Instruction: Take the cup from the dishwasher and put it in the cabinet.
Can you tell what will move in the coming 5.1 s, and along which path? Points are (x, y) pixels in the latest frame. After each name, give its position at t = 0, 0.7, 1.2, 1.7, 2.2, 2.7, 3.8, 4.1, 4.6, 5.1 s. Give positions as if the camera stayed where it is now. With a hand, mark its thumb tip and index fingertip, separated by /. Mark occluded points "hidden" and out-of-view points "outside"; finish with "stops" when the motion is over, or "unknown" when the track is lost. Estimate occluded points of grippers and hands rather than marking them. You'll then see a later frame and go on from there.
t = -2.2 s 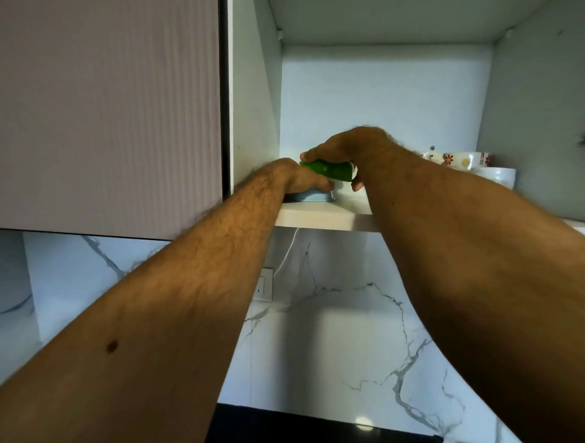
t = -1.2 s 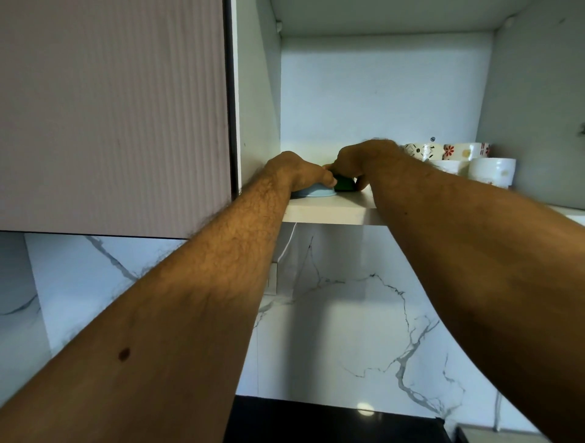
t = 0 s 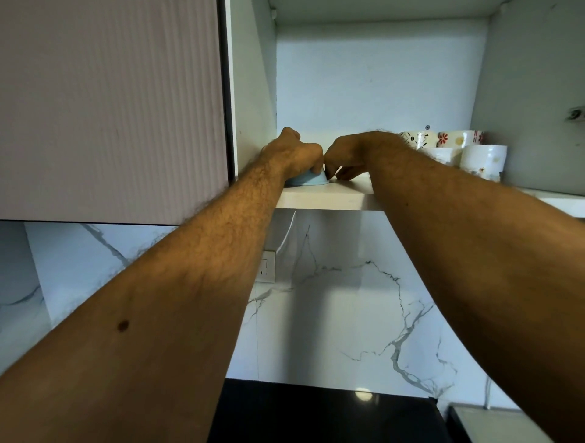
light blue bowl: (306, 178) (291, 165) stops
left hand: (318, 164)/(298, 137) (324, 143)/(313, 142) (345, 139)/(332, 129) (373, 177)/(363, 157) outside/(495, 331) unknown
right hand: (326, 183)/(325, 179) (354, 175)/(359, 170) (371, 173)/(381, 173) (460, 187)/(456, 179) outside unknown

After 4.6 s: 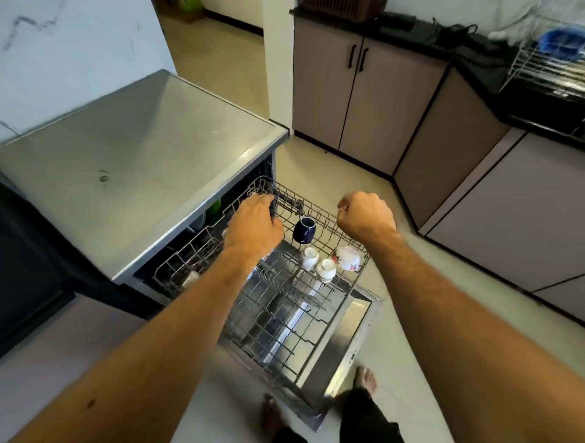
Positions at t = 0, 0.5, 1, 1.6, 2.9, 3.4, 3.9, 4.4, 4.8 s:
white cup with flower print: (310, 258) (310, 258) (310, 258) (311, 257) (273, 225) (215, 210) outside hidden hidden
white cup with patterned band: (326, 269) (326, 269) (326, 269) (322, 270) (309, 216) (268, 180) (123, 203) hidden hidden
left hand: (277, 217)/(271, 192) (305, 234)/(300, 212) (316, 263)/(309, 240) (318, 268)/(305, 244) (287, 243)/(265, 201) (247, 231)/(206, 186) (55, 261)/outside unknown
right hand: (343, 210)/(338, 208) (339, 236)/(335, 227) (331, 273)/(326, 252) (326, 275)/(322, 256) (297, 233)/(316, 208) (247, 207)/(267, 165) (80, 253)/(133, 172) unknown

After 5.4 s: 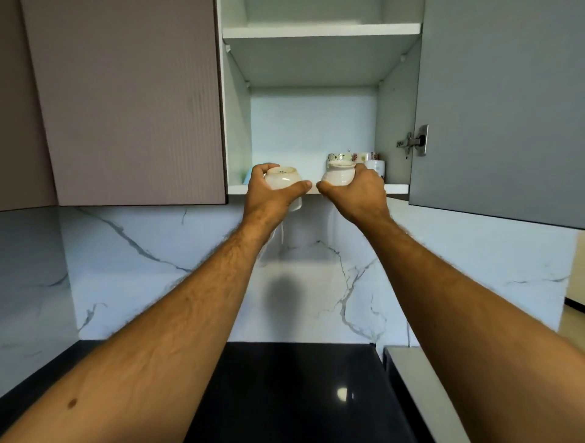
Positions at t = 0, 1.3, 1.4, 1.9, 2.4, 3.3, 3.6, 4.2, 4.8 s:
white cup with flower print: (284, 185) (344, 171) (345, 171) (349, 172) stops
white cup with patterned band: (339, 175) (367, 169) (368, 170) (367, 170) (367, 168) (367, 169) (366, 168) (375, 169) (375, 169)
left hand: (309, 183)/(279, 168) (363, 171)/(342, 165) (368, 172)/(345, 166) (356, 169)/(346, 166) (362, 172)/(337, 159) (351, 167)/(344, 167) (333, 159)/(331, 161) (341, 169)/(333, 163) (341, 191)/(347, 174)
right hand: (315, 182)/(340, 175) (360, 170)/(385, 155) (363, 170)/(385, 157) (371, 167)/(382, 159) (364, 171)/(379, 161) (365, 175)/(379, 156) (370, 168)/(376, 157) (376, 167)/(377, 162) (381, 197)/(384, 189)

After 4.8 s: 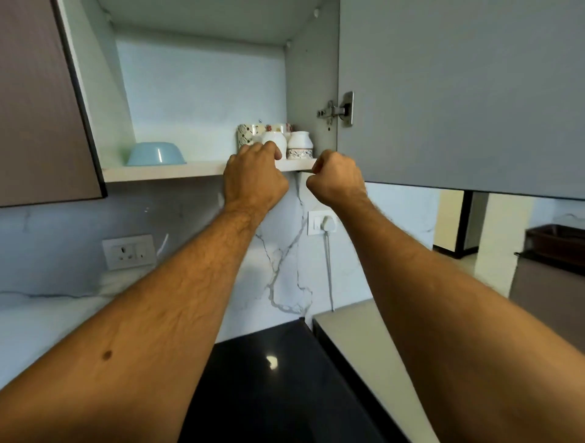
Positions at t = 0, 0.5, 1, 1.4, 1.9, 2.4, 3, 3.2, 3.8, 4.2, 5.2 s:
left hand: (272, 172)/(275, 150) (329, 264)/(331, 243) (553, 404)/(536, 357) outside outside outside outside outside outside outside outside
right hand: (317, 177)/(317, 167) (414, 251)/(417, 252) outside outside outside outside outside outside outside outside outside

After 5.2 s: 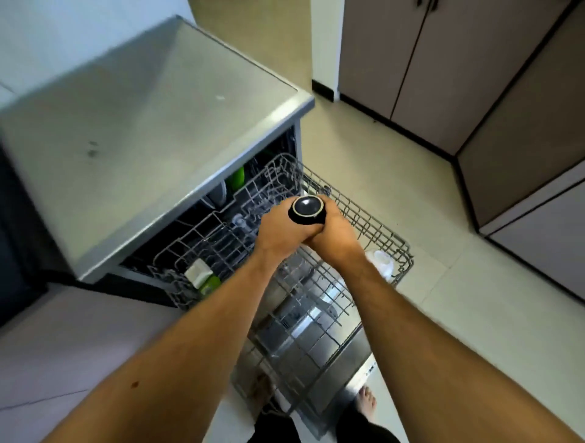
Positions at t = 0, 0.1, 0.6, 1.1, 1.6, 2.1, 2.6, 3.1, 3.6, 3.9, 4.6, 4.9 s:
dark blue mug: (307, 211) (296, 201) (174, 195) outside hidden hidden hidden hidden hidden hidden hidden hidden
left hand: (324, 224)/(316, 208) (313, 219)/(304, 193) (211, 212)/(169, 175) outside unknown
right hand: (297, 234)/(312, 199) (288, 225)/(299, 191) (178, 243)/(169, 177) outside unknown

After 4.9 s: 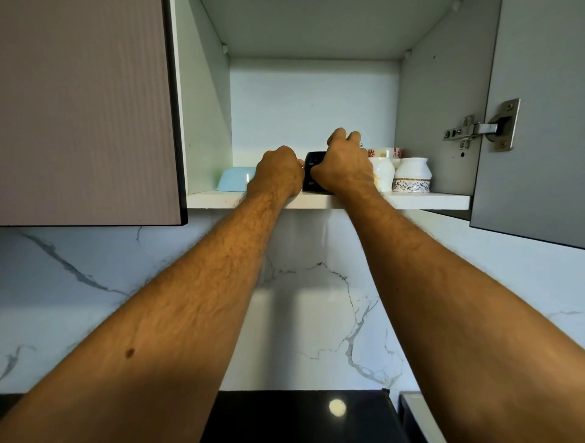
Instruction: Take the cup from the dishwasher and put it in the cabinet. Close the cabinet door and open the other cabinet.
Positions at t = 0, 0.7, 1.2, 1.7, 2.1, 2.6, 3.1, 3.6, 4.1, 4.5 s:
brown cabinet door with grey inside: (536, 121) (536, 121) (536, 121) (536, 121) (536, 121) outside outside outside (363, 38) (369, 52)
left hand: (298, 162)/(293, 172) (295, 172)/(295, 161) (311, 170)/(312, 148) (453, 131)/(437, 65) unknown
right hand: (314, 168)/(334, 141) (317, 169)/(330, 164) (353, 152)/(359, 171) outside/(557, 107) unknown

